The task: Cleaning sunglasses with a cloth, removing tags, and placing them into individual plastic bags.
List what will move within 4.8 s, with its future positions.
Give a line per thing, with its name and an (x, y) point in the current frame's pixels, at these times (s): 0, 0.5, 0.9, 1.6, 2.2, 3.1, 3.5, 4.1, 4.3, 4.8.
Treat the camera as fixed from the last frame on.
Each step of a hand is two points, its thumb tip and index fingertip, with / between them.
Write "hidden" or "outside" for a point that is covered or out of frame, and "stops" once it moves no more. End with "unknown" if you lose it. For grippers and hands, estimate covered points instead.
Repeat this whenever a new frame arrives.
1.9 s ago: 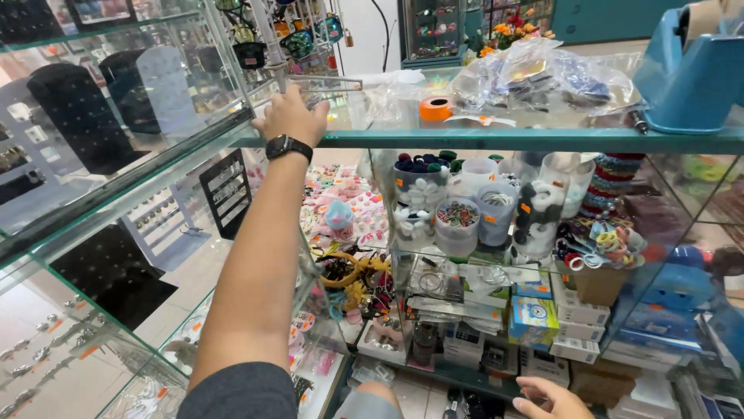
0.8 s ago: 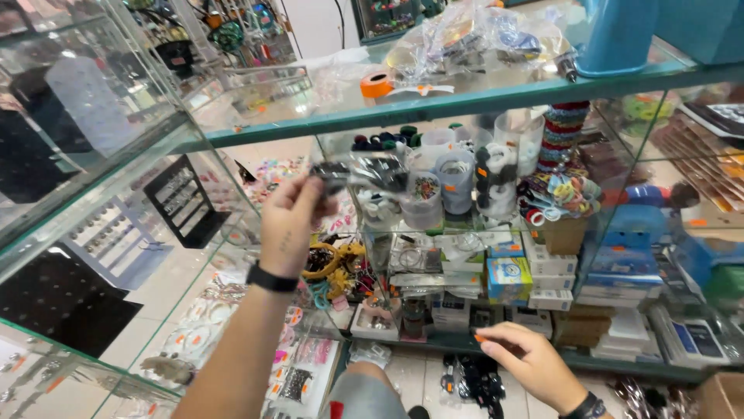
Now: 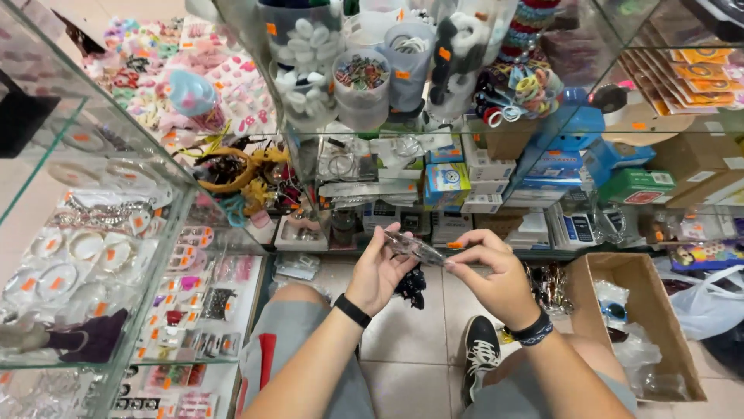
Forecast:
mirrored aviator sunglasses: (415, 248) (428, 256) (435, 257) (464, 242) (459, 240) (439, 249) (435, 259) (432, 252) (417, 244) (407, 276)
clear plastic sleeve: (418, 249) (427, 256) (433, 256) (466, 239) (477, 234) (292, 39) outside outside hidden hidden
orange price sticker: (455, 246) (449, 244) (463, 229) (504, 216) hidden hidden hidden (365, 19) (398, 105) (438, 211)
left hand: (380, 228)/(399, 226) (393, 230)/(420, 245) (396, 231)/(431, 248) (422, 264)/(428, 258) (422, 259)/(421, 255) (403, 239)/(411, 237) (404, 236)/(412, 239) (401, 226)/(407, 226) (391, 215)/(401, 212) (434, 235)/(436, 241)
right hand: (448, 264)/(447, 259) (445, 260)/(443, 260) (449, 253)/(449, 248) (508, 223)/(505, 231) (506, 224)/(504, 229) unknown

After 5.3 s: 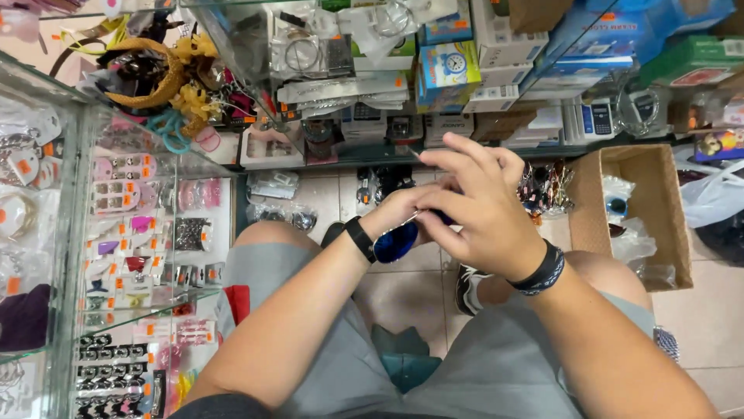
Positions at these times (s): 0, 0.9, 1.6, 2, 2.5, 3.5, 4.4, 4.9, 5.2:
mirrored aviator sunglasses: (413, 228) (453, 193) (449, 200) (454, 202) (471, 202) (478, 196) (441, 160) stops
orange price sticker: (414, 152) (465, 164) (463, 176) hidden hidden (477, 155) (480, 172) (454, 176) (452, 175)
left hand: (438, 184)/(455, 179) (436, 188)/(449, 183) (432, 186)/(439, 196) (417, 183)/(441, 184) (415, 166)/(441, 198) (425, 185)/(431, 215) (422, 185)/(441, 173) (431, 191)/(449, 179) (428, 189)/(448, 177)
right hand: (419, 210)/(422, 207) (473, 189)/(473, 195) (469, 197)/(468, 204) (468, 195)/(474, 207) (475, 193)/(488, 212) (485, 179)/(476, 178) (488, 169)/(498, 137) (463, 173)/(468, 148) (464, 170)/(468, 148)

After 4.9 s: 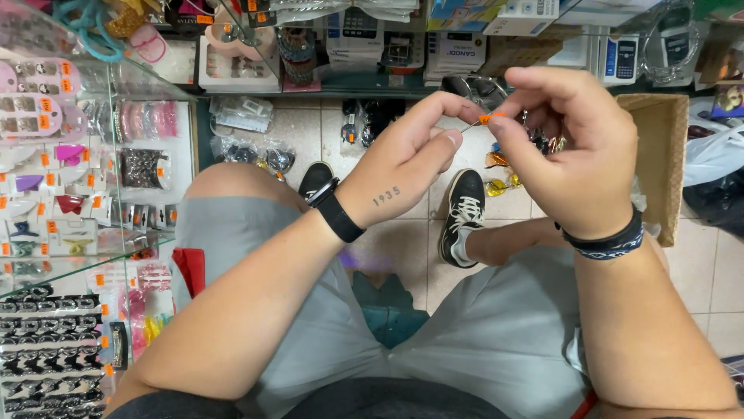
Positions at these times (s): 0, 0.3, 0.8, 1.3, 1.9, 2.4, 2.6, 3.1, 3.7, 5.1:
mirrored aviator sunglasses: (474, 92) (473, 91) (471, 86) (474, 83) (486, 89) (487, 98) (482, 94) (481, 102) (473, 110) (487, 143)
orange price sticker: (488, 118) (485, 115) (489, 111) (501, 107) (499, 105) (494, 118) (491, 120) hidden hidden hidden
left hand: (455, 136)/(480, 121) (452, 134)/(479, 118) (454, 132)/(478, 121) (454, 134)/(466, 134) (454, 132)/(461, 139) (452, 138)/(455, 144) (453, 136)/(455, 143) (459, 155)/(453, 164) (458, 160)/(451, 171) (462, 159)/(462, 171)
right hand: (500, 114)/(515, 78) (502, 110)/(516, 78) (497, 106)/(514, 82) (495, 103)/(545, 64) (491, 104)/(540, 72) (509, 106)/(518, 112) (514, 107)/(508, 104) (494, 135)/(490, 146) (485, 152)/(484, 155) (493, 149)/(498, 166)

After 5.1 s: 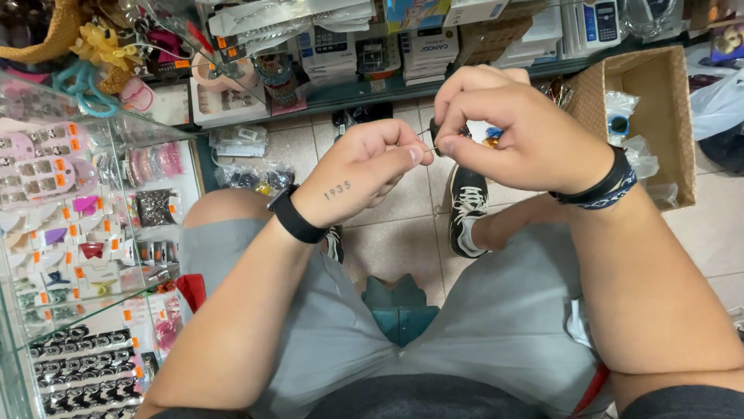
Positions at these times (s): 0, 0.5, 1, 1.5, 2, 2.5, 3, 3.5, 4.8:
mirrored aviator sunglasses: (439, 133) (445, 136) (426, 89) (426, 80) (427, 79) (439, 80) (442, 81) (431, 86) (457, 74)
orange price sticker: hidden (438, 131) (415, 88) (420, 88) (424, 85) (425, 82) (422, 86) (421, 88) (448, 72)
left hand: (420, 152)/(423, 164) (407, 139)/(411, 155) (386, 113)/(397, 123) (393, 114)/(402, 126) (396, 117)/(414, 115) (399, 115)/(418, 112) (404, 119)/(421, 117) (393, 121)/(409, 120) (416, 117)/(433, 111)
right hand: (446, 138)/(454, 154) (450, 131)/(451, 125) (443, 110)/(437, 112) (431, 104)/(421, 97) (431, 100)/(426, 95) (434, 88)/(427, 118) (437, 76)/(425, 113) (411, 99)/(400, 96) (443, 83)/(432, 73)

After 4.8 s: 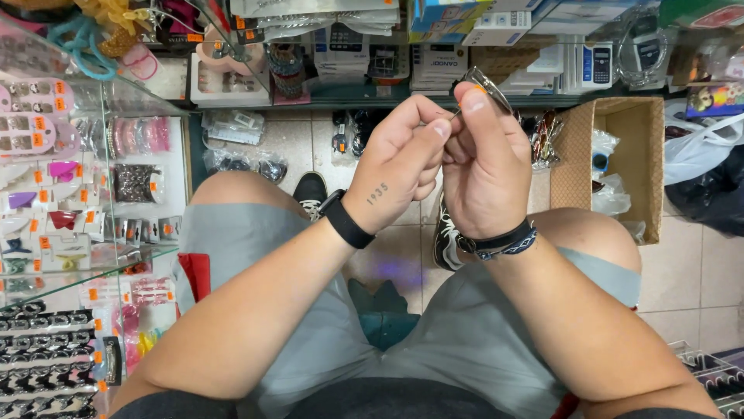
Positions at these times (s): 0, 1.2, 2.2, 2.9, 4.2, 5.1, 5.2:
mirrored aviator sunglasses: (487, 92) (474, 170) (467, 210) (465, 205) (465, 167) (455, 164) (460, 161)
orange price sticker: (478, 88) (473, 162) (470, 211) (468, 208) (466, 178) hidden hidden
left hand: (442, 127)/(458, 124) (439, 162)/(447, 177) (448, 200)/(450, 212) (439, 192)/(445, 209) (449, 173)/(445, 188) stops
right hand: (473, 99)/(462, 87) (488, 156)/(467, 144) (466, 204)/(462, 215) (464, 198)/(462, 206) (472, 175)/(475, 184) (456, 171)/(458, 183) (461, 169)/(466, 182)

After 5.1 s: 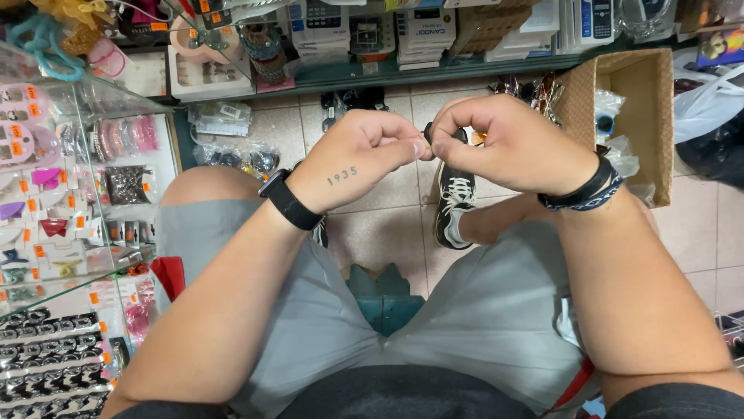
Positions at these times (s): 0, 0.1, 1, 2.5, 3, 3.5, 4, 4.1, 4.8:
mirrored aviator sunglasses: (437, 137) (441, 134) (445, 107) (454, 120) (440, 102) (440, 77) (423, 87) (428, 96) (429, 152)
orange price sticker: hidden hidden (435, 107) (430, 79) (412, 66) (428, 43) hidden hidden hidden
left hand: (424, 147)/(429, 161) (429, 144)/(431, 160) (399, 112)/(409, 126) (402, 109)/(414, 109) (384, 89)/(397, 81) (415, 101)/(410, 72) (420, 114)/(423, 94) (410, 107)/(419, 94) (438, 132)/(435, 157)
right hand: (439, 145)/(442, 158) (444, 143)/(451, 156) (466, 102)/(441, 78) (447, 164)/(420, 144) (424, 136)/(426, 117) (411, 100)/(411, 82) (408, 120)/(411, 42) (409, 123)/(415, 58) (443, 166)/(425, 74)

